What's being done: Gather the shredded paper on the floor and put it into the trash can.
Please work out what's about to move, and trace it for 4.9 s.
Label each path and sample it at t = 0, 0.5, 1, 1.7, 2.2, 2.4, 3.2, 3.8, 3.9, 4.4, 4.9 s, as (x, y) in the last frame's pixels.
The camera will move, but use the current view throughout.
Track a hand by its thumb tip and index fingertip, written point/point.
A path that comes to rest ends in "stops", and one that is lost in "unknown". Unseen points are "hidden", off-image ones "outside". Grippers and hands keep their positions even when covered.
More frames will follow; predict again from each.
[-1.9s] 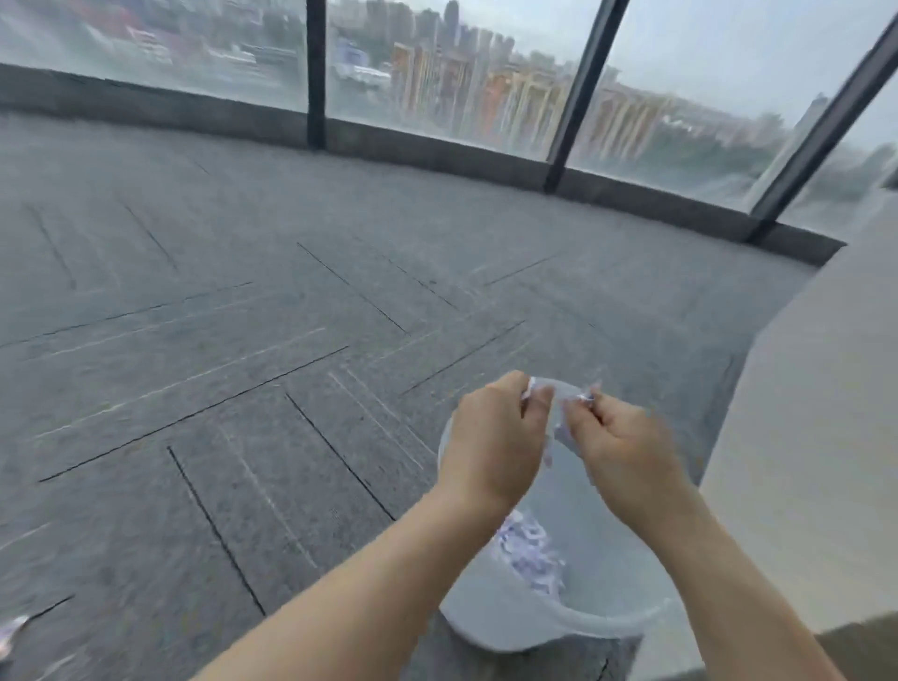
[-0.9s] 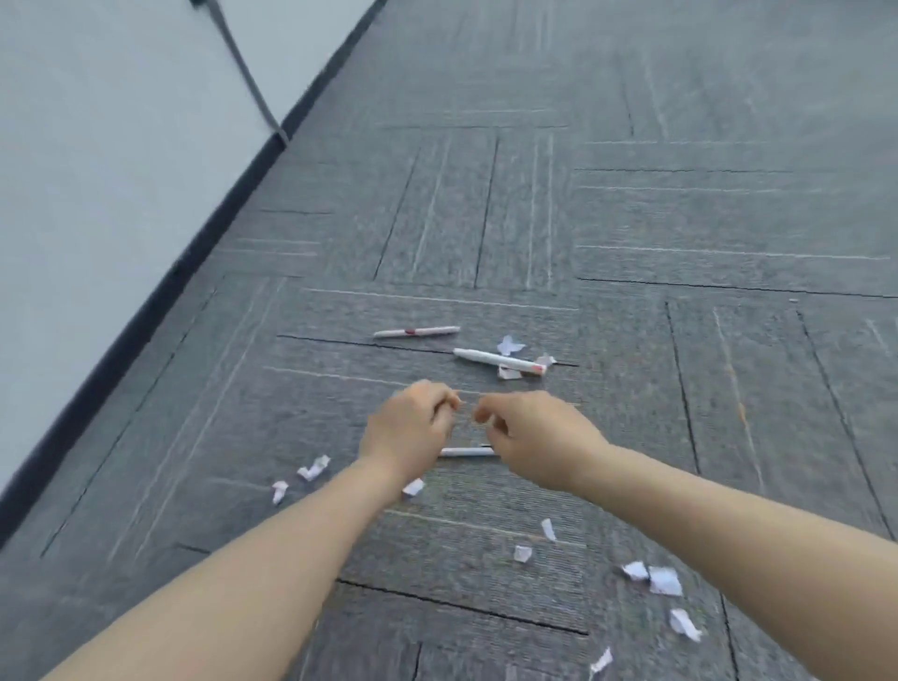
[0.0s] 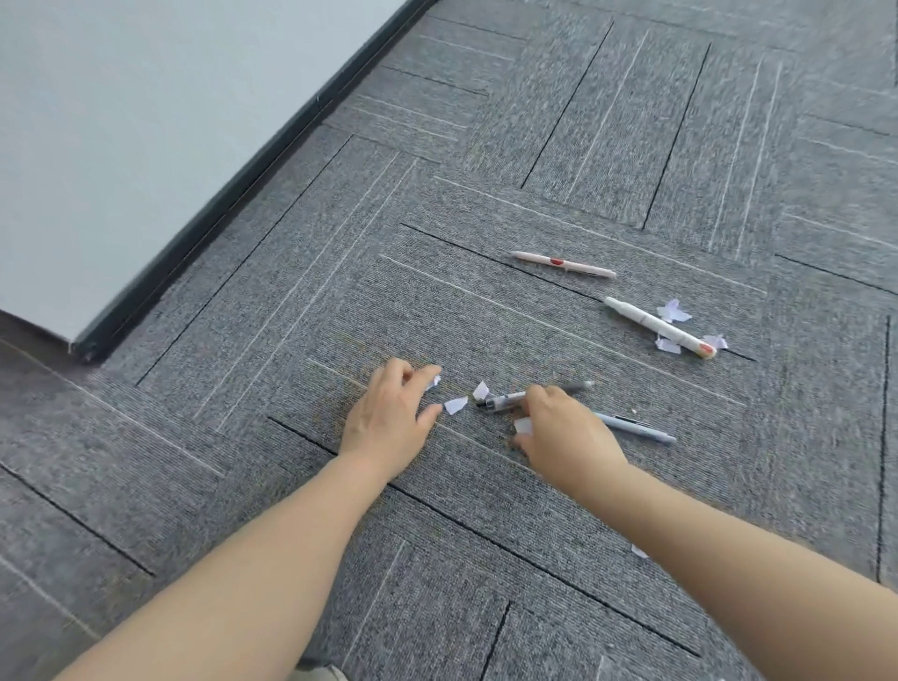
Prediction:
thick white pen: (659, 327) (659, 327) (659, 327) (659, 327) (659, 327) (659, 327) (659, 327) (659, 327) (659, 327) (677, 327) (671, 389)
bunch of white paper scraps: (523, 425) (473, 400) (477, 393) (484, 386) (419, 416) (431, 414) (481, 404) (563, 373) (576, 367) (640, 343) (677, 349)
small bunch of white paper scraps: (434, 382) (428, 407) hidden hidden hidden (380, 448) (394, 403) hidden hidden hidden hidden
left hand: (440, 398)/(434, 362) (436, 402)/(431, 389) (454, 406)/(445, 408) (394, 435)/(385, 440) (388, 423)/(385, 413) (381, 433)/(375, 416) (391, 398)/(397, 409) (610, 353)/(617, 369) (634, 335)/(631, 351) (675, 288)/(656, 297) (697, 329)/(675, 285)
right hand: (516, 425)/(527, 416) (482, 383)/(482, 377) (488, 389)/(490, 384) (462, 380)/(471, 379) (421, 398)/(430, 393) (444, 384)/(439, 396) (477, 396)/(479, 401) (681, 355)/(667, 364) (683, 352)/(671, 349) (678, 331)/(673, 348) (724, 340)/(722, 330)

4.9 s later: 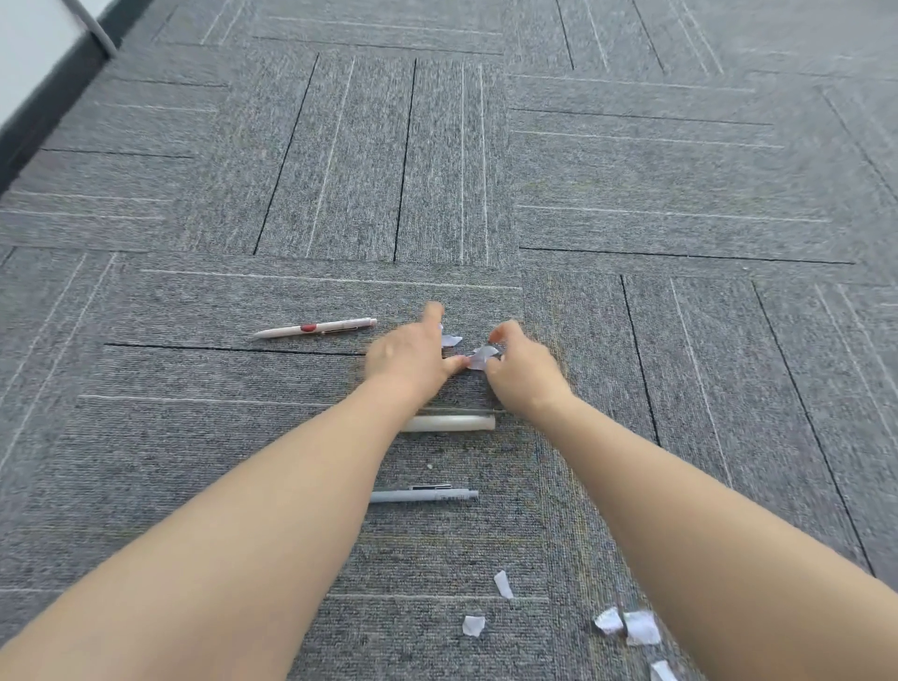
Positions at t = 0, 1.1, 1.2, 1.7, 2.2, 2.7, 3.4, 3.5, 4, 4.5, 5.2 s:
bunch of white paper scraps: (483, 358) (571, 426) (559, 447) (497, 565) (547, 584) (599, 604) (645, 641) (642, 646) (638, 622) (607, 613) hidden
left hand: (466, 352)/(433, 313) (418, 403)/(423, 445) (402, 431)/(411, 468) (438, 452)/(421, 454) (443, 503)/(437, 517) (495, 634)/(472, 618) outside outside outside outside unknown
right hand: (493, 353)/(492, 341) (557, 346)/(563, 397) (530, 393)/(529, 427) (493, 606)/(491, 569) (604, 576)/(579, 589) (596, 650)/(617, 609) (659, 673)/outside outside (653, 662)/(659, 647) (624, 647)/(648, 655) unknown

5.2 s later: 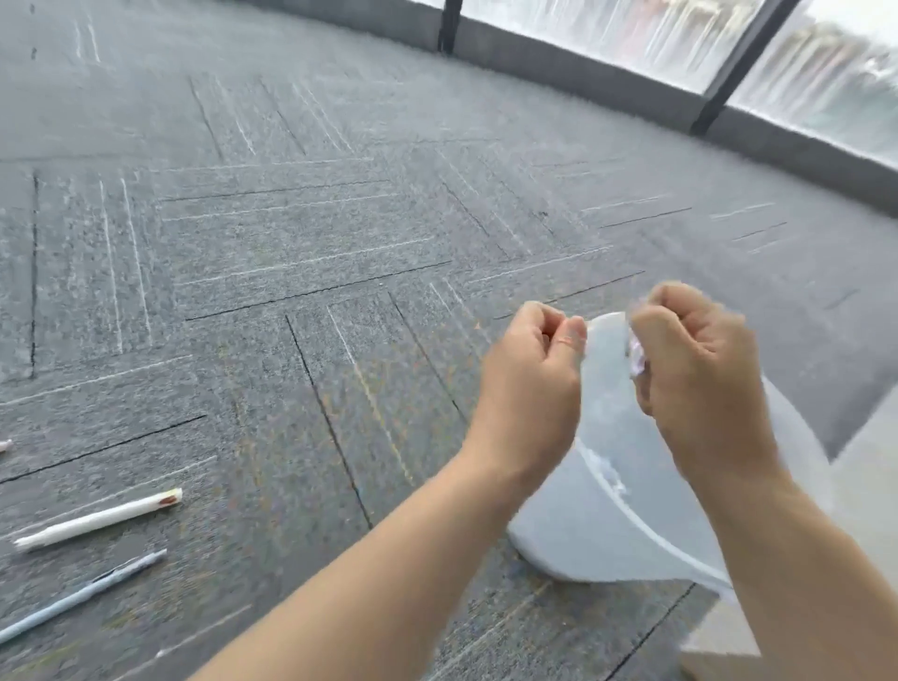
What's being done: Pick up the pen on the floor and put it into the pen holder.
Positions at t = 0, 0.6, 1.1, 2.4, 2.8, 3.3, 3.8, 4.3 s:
pink pen with red mark: (4, 445) (4, 445) (4, 445) (89, 367) outside hidden hidden hidden
thick white pen: (98, 520) (98, 520) (98, 520) (136, 351) outside hidden hidden hidden
light blue pen: (81, 595) (81, 595) (81, 595) (114, 323) outside hidden hidden hidden
black and clear pen: hidden hidden hidden (10, 386) outside hidden hidden hidden
bunch of white paper scraps: (637, 357) (613, 463) (613, 463) (613, 463) (613, 463) (613, 463) hidden hidden
left hand: (579, 319)/(578, 347) (592, 309)/(580, 335) outside/(0, 541) (21, 404)/(30, 406) outside unknown
right hand: (640, 324)/(653, 353) (621, 334)/(627, 339) (138, 532)/(115, 507) (132, 380)/(118, 382) outside unknown

